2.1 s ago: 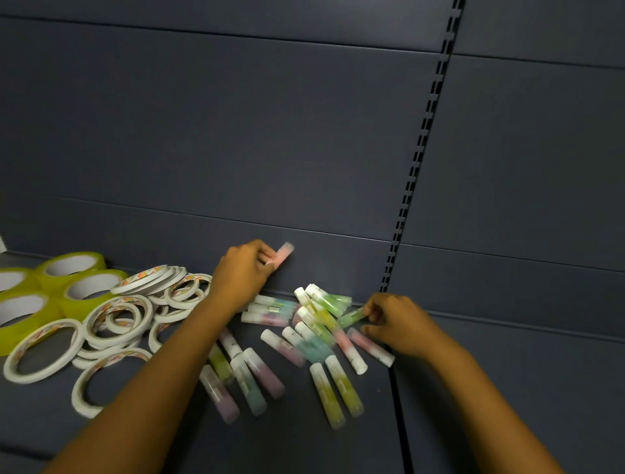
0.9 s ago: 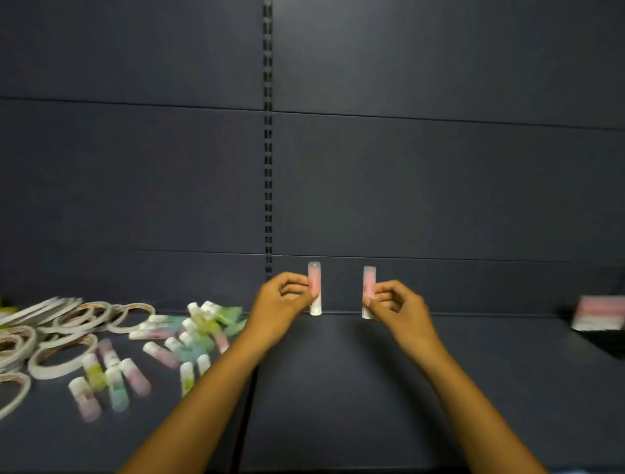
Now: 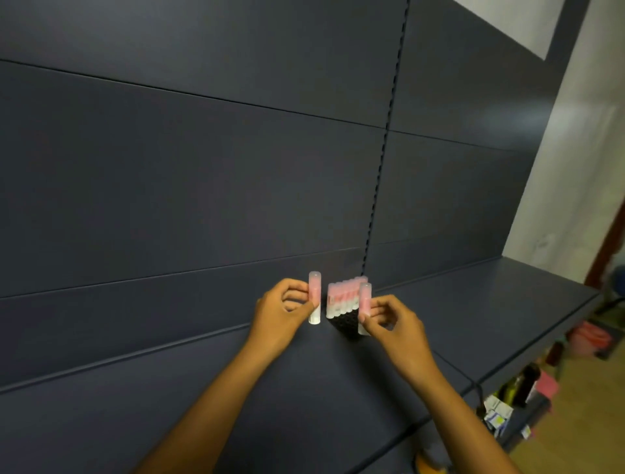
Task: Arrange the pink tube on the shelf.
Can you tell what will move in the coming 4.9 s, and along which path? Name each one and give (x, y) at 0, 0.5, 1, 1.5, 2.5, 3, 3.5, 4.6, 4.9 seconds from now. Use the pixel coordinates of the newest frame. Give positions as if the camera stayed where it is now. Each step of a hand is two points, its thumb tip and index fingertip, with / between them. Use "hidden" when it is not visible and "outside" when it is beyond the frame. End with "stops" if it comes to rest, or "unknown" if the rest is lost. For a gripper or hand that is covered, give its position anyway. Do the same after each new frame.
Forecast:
pink tube with white cap: (314, 297) (331, 278) (332, 296) (333, 299) stops
pink tube with white cap: (364, 308) (363, 278) (350, 289) (350, 289) (339, 300) stops
left hand: (316, 301)/(309, 292) (338, 278)/(330, 268) (341, 295)/(336, 287) (344, 303)/(339, 296) (324, 318)/(310, 308) (325, 316)/(312, 308) (250, 358)/(232, 343) unknown
right hand: (361, 317)/(368, 310) (362, 284)/(368, 259) (353, 293)/(358, 271) (354, 292)/(358, 273) (346, 302)/(347, 283) (346, 305)/(346, 284) (289, 344)/(283, 322) outside outside

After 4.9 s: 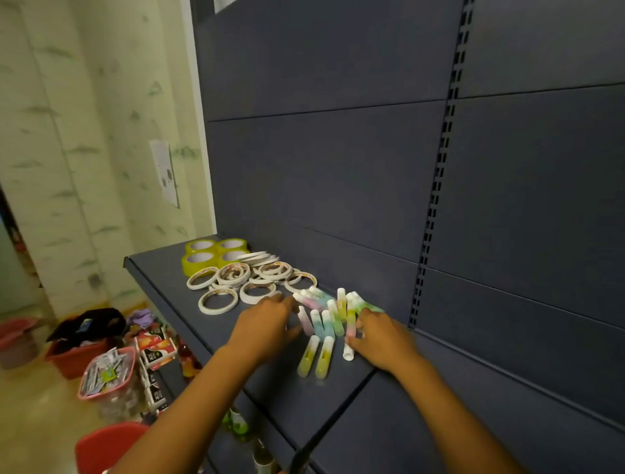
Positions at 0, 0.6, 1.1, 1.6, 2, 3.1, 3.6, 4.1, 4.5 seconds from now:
pink tube with white cap: (350, 340) (348, 337) (354, 315) (368, 293) (372, 292) (383, 315) outside hidden hidden
pink tube with white cap: hidden hidden hidden (328, 301) (338, 303) (334, 279) (520, 364) outside hidden
left hand: (302, 322)/(297, 303) (282, 294)/(285, 284) (291, 289)/(297, 284) (330, 299)/(325, 297) (336, 295)/(334, 296) (330, 259)/(331, 258) (528, 355)/(522, 328) unknown
right hand: (348, 334)/(359, 325) (335, 325)/(348, 333) (342, 309)/(351, 311) (357, 290)/(364, 290) (362, 287)/(369, 289) (372, 315)/(377, 306) outside unknown

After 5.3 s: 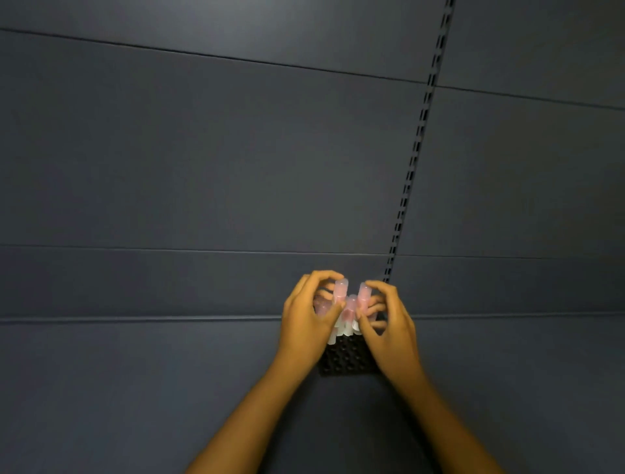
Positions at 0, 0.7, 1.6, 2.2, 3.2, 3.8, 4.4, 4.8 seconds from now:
pink tube with white cap: (361, 306) (372, 309) (367, 316) (358, 323) (369, 328) hidden hidden hidden
pink tube with white cap: (338, 303) (343, 319) (343, 321) stops
left hand: (346, 296)/(344, 282) (358, 315)/(350, 301) (346, 324)/(338, 294) (309, 352)/(292, 343) (219, 360)/(207, 339) outside unknown
right hand: (357, 312)/(365, 287) (366, 315)/(376, 290) (363, 320)/(369, 296) (355, 328)/(359, 303) (266, 348)/(264, 324) outside outside outside

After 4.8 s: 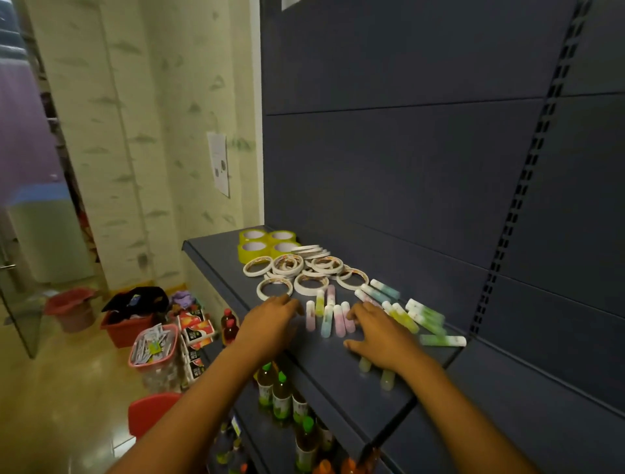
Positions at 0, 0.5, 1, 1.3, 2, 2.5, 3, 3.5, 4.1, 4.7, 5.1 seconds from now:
lilac-pink tube with white cap: (311, 316) (310, 315) (301, 283) (291, 271) (327, 257) (543, 351) hidden hidden hidden hidden hidden
lilac-pink tube with white cap: (331, 296) (331, 296) (331, 296) (333, 294) (377, 272) outside hidden hidden hidden hidden hidden
left hand: (302, 318)/(304, 304) (305, 311)/(319, 307) (300, 285)/(302, 275) (289, 266)/(291, 263) (325, 255)/(327, 248) (546, 349)/(550, 338) unknown
right hand: (345, 339)/(349, 320) (345, 309)/(349, 293) (335, 299)/(339, 292) (327, 280)/(334, 285) (370, 268)/(378, 266) outside unknown

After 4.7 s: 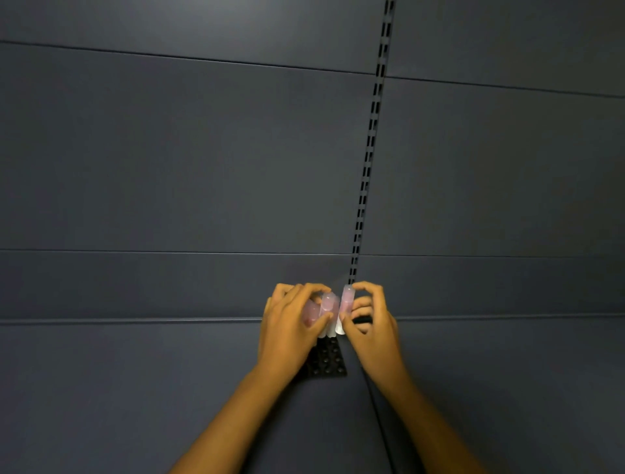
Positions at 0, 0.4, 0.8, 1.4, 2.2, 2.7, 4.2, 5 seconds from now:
lilac-pink tube with white cap: (345, 309) (341, 314) (339, 318) (339, 320) (335, 322) (334, 321) hidden hidden
left hand: (333, 303)/(327, 293) (331, 317)/(323, 304) (323, 321)/(320, 304) (281, 326)/(270, 308) (280, 344)/(266, 333) (213, 351)/(203, 337) outside outside
right hand: (340, 313)/(351, 290) (337, 318)/(349, 294) (336, 319)/(345, 296) (337, 321)/(343, 300) (333, 326)/(337, 302) (270, 321)/(273, 307) outside outside

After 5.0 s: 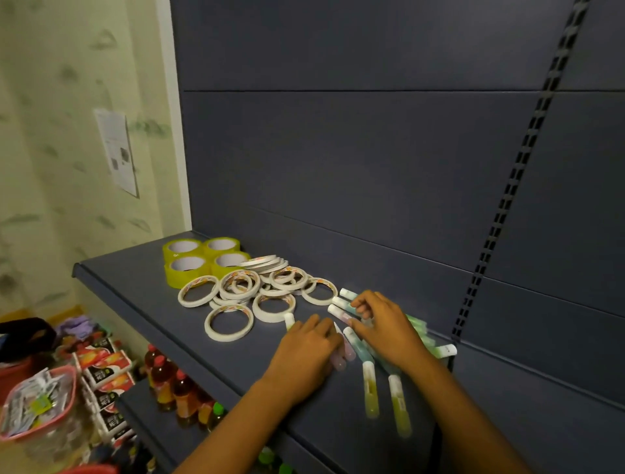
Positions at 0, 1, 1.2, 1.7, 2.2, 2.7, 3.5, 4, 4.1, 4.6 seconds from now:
lilac-pink tube with white cap: (334, 353) (304, 292) (301, 289) (324, 281) outside outside outside outside outside outside
lilac-pink tube with white cap: (344, 343) (342, 339) (337, 340) (343, 307) outside hidden hidden hidden hidden hidden
left hand: (336, 354)/(341, 343) (306, 291)/(303, 277) (302, 290)/(299, 274) (325, 285)/(321, 269) outside/(624, 369) outside outside outside outside outside
right hand: (349, 318)/(353, 308) (346, 336)/(338, 317) (337, 333)/(330, 324) (356, 313)/(356, 306) outside unknown

